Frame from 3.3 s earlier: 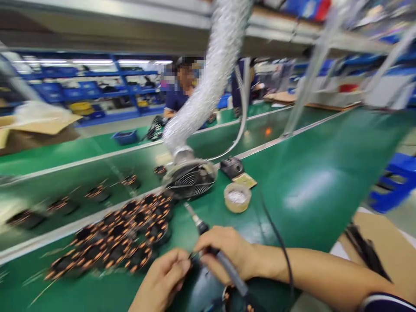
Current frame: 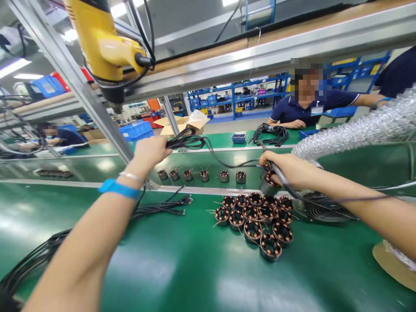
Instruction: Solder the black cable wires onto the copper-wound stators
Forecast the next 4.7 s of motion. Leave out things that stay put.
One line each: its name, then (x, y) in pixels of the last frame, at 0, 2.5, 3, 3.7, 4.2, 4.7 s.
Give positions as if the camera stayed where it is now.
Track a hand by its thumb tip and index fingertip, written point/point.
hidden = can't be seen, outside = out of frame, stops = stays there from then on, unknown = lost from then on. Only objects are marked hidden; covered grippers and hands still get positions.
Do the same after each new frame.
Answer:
soldering iron: (283, 180) hidden outside stops
copper-wound stator: (268, 185) (240, 175) (240, 175) (240, 175) (240, 175) hidden
copper-wound stator: (274, 176) (250, 173) (250, 173) (250, 173) (250, 173) hidden
looped black cable: (187, 140) (208, 160) (208, 160) (208, 160) hidden hidden
bundle of black cables: (46, 251) (46, 251) (128, 214) outside hidden hidden
left hand: (171, 147)/(164, 145) (203, 252)/(212, 235) (166, 208)/(166, 206) unknown

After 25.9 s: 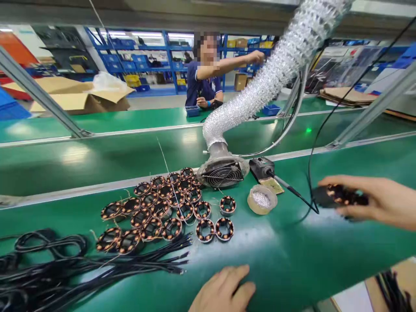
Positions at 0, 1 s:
handful of copper-wound stators: (339, 196) (252, 246)
right hand: (328, 204)/(314, 184) (269, 223)/(261, 225)

